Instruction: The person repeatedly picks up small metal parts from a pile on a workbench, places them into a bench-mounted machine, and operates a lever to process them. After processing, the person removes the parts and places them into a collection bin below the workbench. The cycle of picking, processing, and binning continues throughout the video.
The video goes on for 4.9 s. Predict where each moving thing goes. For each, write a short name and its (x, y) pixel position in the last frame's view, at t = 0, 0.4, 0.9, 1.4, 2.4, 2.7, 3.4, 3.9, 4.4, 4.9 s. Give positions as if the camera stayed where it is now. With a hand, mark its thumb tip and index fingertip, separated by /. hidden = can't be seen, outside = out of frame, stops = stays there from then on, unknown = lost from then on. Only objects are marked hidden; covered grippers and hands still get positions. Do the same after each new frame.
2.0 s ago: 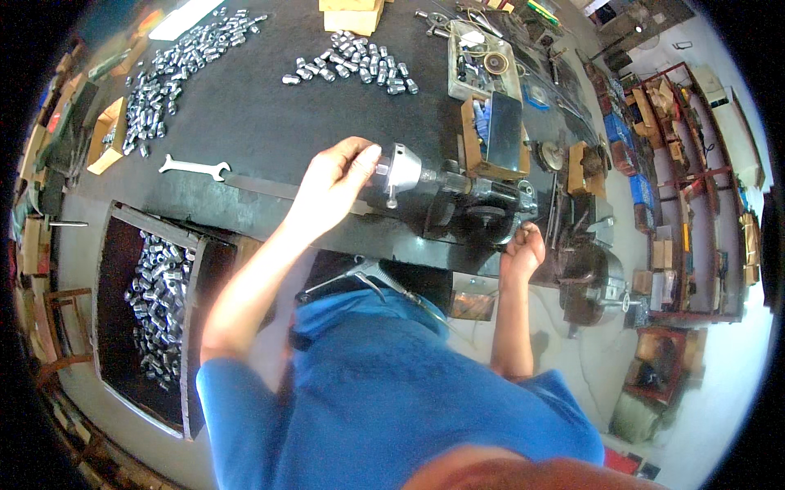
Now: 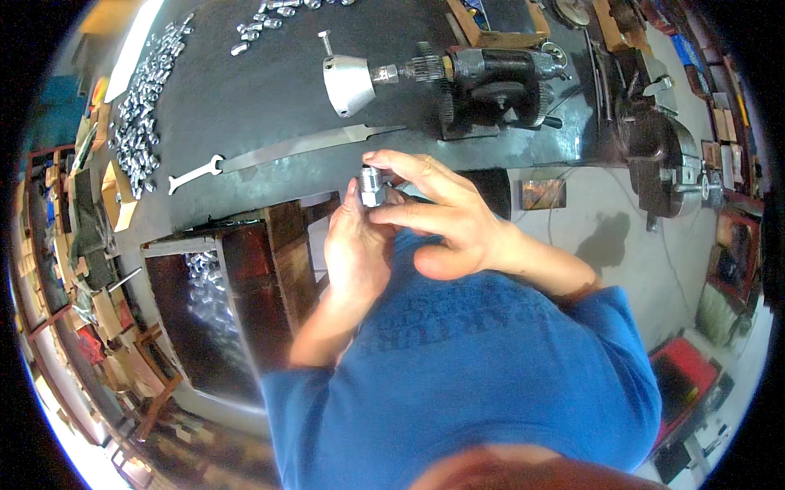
threaded metal hex fitting: (372, 186) (387, 185) (391, 196) (404, 189) (427, 192) (439, 200) (444, 202) (441, 199) (396, 195) (382, 196)
left hand: (340, 186)/(385, 178) (382, 200)/(394, 174) (373, 208)/(410, 184) (399, 213)/(404, 175) (421, 217)/(400, 195) (426, 216)/(419, 200) (428, 219)/(429, 209) (431, 210)/(426, 184) (400, 207)/(380, 186) (391, 211)/(371, 186)
right hand: (425, 248)/(388, 211) (426, 244)/(401, 212) (423, 257)/(402, 217) (431, 257)/(407, 211) (427, 238)/(421, 210) (445, 268)/(433, 218) (446, 253)/(439, 217) (460, 256)/(447, 208) (434, 234)/(403, 182) (441, 207)/(400, 190)

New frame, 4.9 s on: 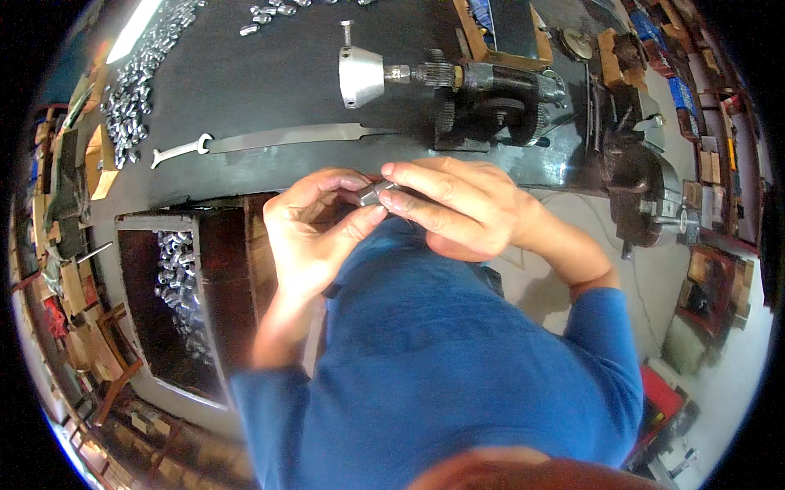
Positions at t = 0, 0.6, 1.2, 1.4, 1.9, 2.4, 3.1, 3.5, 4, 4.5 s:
threaded metal hex fitting: (374, 194) (360, 183) (312, 161) (278, 173) hidden hidden hidden hidden hidden hidden
threaded metal hex fitting: (249, 29) (249, 29) (249, 29) (249, 29) (249, 29) (249, 29) (279, 41) (338, 78) (345, 81) (347, 79)
black machine crank handle: (554, 129) (554, 129) (554, 129) (554, 129) (554, 129) (554, 129) (554, 129) (554, 129) (556, 139) (578, 153)
left hand: (381, 210)/(365, 182) (335, 196)/(347, 174) (293, 174)/(313, 136) (263, 187)/(269, 150) (176, 317)/(160, 312) (217, 70)/(222, 52) (271, 51)/(277, 43) (323, 84)/(333, 75) (336, 92)/(341, 71) (340, 88)/(344, 69)
right hand: (430, 212)/(395, 189) (423, 222)/(395, 178) (399, 243)/(366, 165) (405, 254)/(369, 189) (398, 257)/(374, 236) (446, 255)/(414, 249) (470, 236)/(445, 223) (501, 225)/(487, 210) (575, 139)/(562, 125) (595, 141)/(584, 129)

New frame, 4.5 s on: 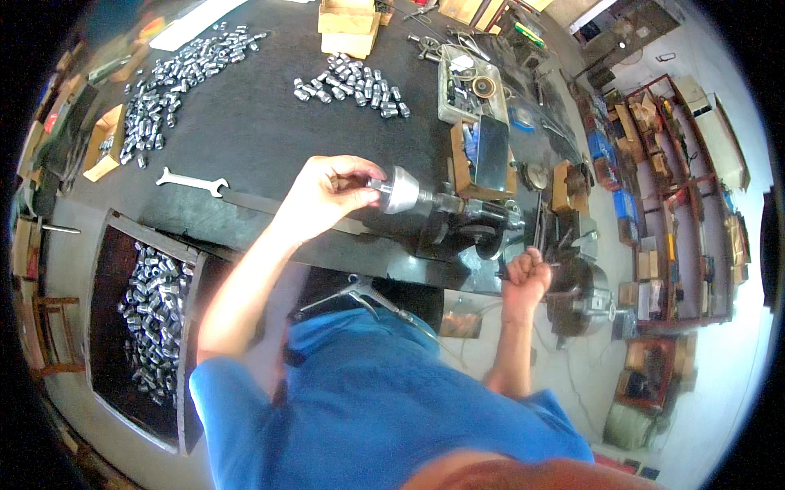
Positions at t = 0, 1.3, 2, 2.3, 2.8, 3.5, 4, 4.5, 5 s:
threaded metal hex fitting: (379, 186) (380, 190) (377, 189) (367, 185) (367, 274) (394, 271) (400, 280) stops
black machine crank handle: (525, 266) (510, 251) (546, 244) (509, 252) (523, 240) stops
left hand: (377, 192)/(382, 178) (380, 175)/(381, 192) (369, 168)/(367, 197) (351, 167)/(354, 194) (336, 263)/(359, 274) (373, 273)/(384, 266) (381, 288)/(395, 275) (392, 289)/(395, 278) (382, 287)/(397, 279)
right hand: (539, 256)/(531, 247) (519, 242)/(511, 238) (566, 235)/(556, 232) (521, 249)/(516, 242) (392, 340)/(378, 307) (400, 322)/(389, 289) (409, 326)/(397, 298) (403, 322)/(402, 302) (405, 322)/(391, 298)

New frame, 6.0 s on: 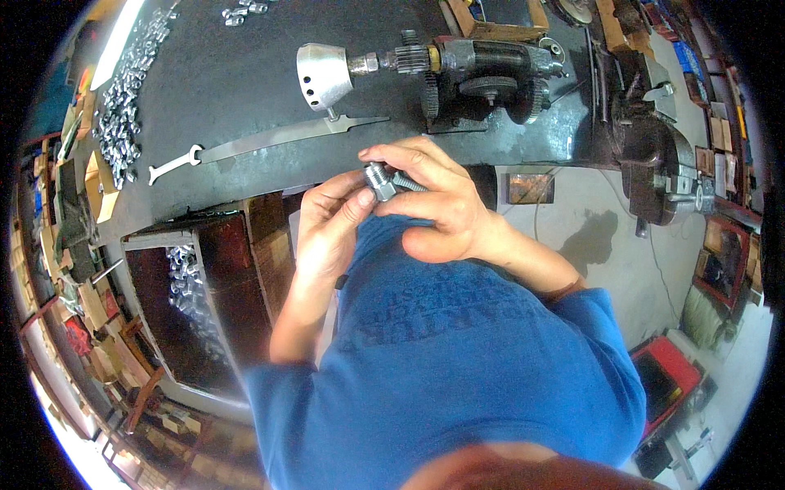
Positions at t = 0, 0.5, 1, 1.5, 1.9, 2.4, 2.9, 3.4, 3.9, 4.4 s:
left hand: (364, 193)/(379, 172) (365, 196)/(383, 174) (363, 195)/(384, 176) (370, 199)/(382, 180) (364, 186)/(371, 189) (362, 182)/(365, 175) (386, 193)/(383, 169) (385, 188)/(385, 166) (366, 192)/(375, 166) (368, 195)/(371, 162)

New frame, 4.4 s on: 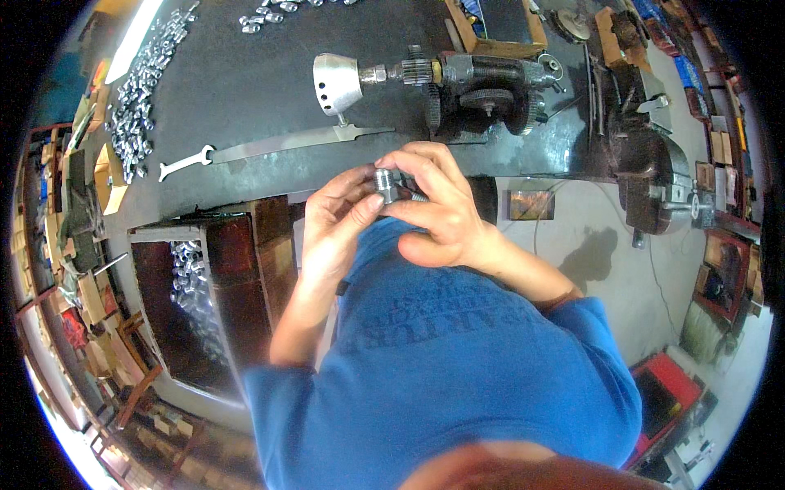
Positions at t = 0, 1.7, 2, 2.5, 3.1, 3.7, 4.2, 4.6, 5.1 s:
threaded metal hex fitting: (250, 28) (250, 28) (250, 28) (242, 34) (348, 206) (366, 199) (364, 189) (360, 201) (357, 189)
left hand: (373, 198)/(376, 168) (135, 274)/(124, 268) (248, 55)/(240, 41) (256, 38)/(248, 36) (326, 200)/(345, 187) (345, 196)/(371, 172) (366, 212)/(350, 173) (353, 215)/(351, 181) (335, 195)/(353, 167)
right hand: (409, 238)/(392, 204) (381, 304)/(353, 285) (418, 260)/(396, 243) (442, 238)/(424, 221) (396, 266)/(362, 231) (398, 252)/(368, 218) (422, 242)/(397, 203) (421, 233)/(377, 204) (424, 241)/(391, 210)

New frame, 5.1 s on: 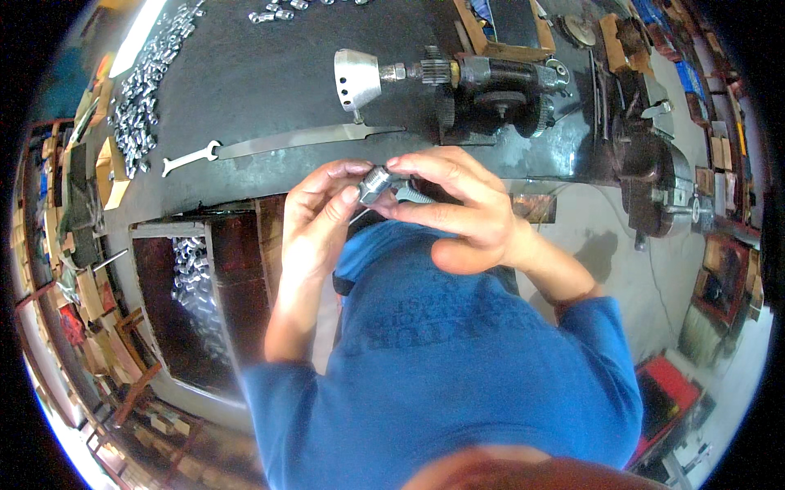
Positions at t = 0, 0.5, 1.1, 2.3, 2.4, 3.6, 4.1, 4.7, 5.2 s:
threaded metal hex fitting: (374, 185) (355, 184) (354, 184) (371, 177) (373, 175) (363, 181) (339, 205) (299, 206) (292, 229)
metal air blow gun: (408, 192) (408, 192) (408, 192) (408, 192) (408, 192) (408, 192) (408, 192) (408, 192) (393, 217)
left hand: (350, 191)/(368, 164) (333, 196)/(351, 157) (352, 206)/(341, 162) (357, 190)/(352, 181) (359, 190)/(354, 182) (297, 224)/(291, 217) (306, 228)/(299, 224) (319, 213)/(306, 196) (295, 227)/(298, 215)
right hand: (438, 239)/(406, 207) (401, 242)/(368, 203) (404, 240)/(376, 209) (403, 222)/(395, 196) (404, 221)/(394, 194) (404, 237)/(372, 207) (386, 246)/(356, 221) (429, 232)/(416, 204) (440, 238)/(419, 214)

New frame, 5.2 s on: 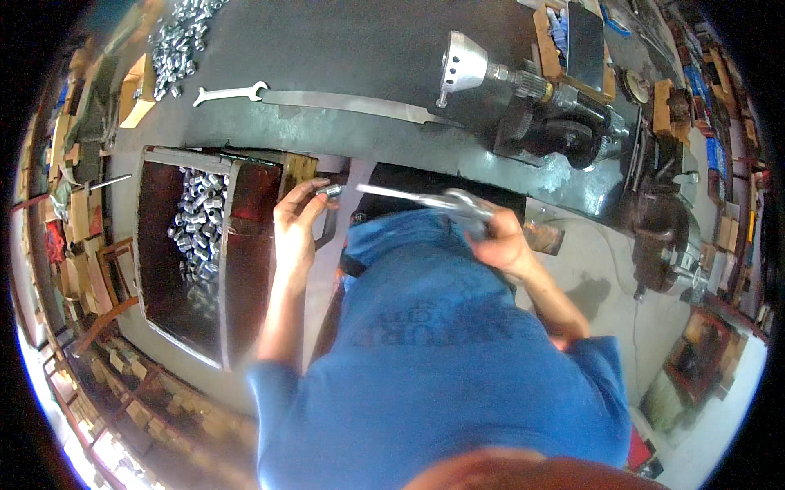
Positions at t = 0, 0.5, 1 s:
threaded metal hex fitting: (330, 192) (359, 210) (358, 194)
metal air blow gun: (456, 206) (457, 226) (464, 216)
left hand: (325, 192)/(329, 182) (356, 196)/(359, 196) (347, 181)/(359, 188)
right hand: (465, 241)/(450, 212) (470, 247)/(476, 243) (475, 245)/(484, 238)

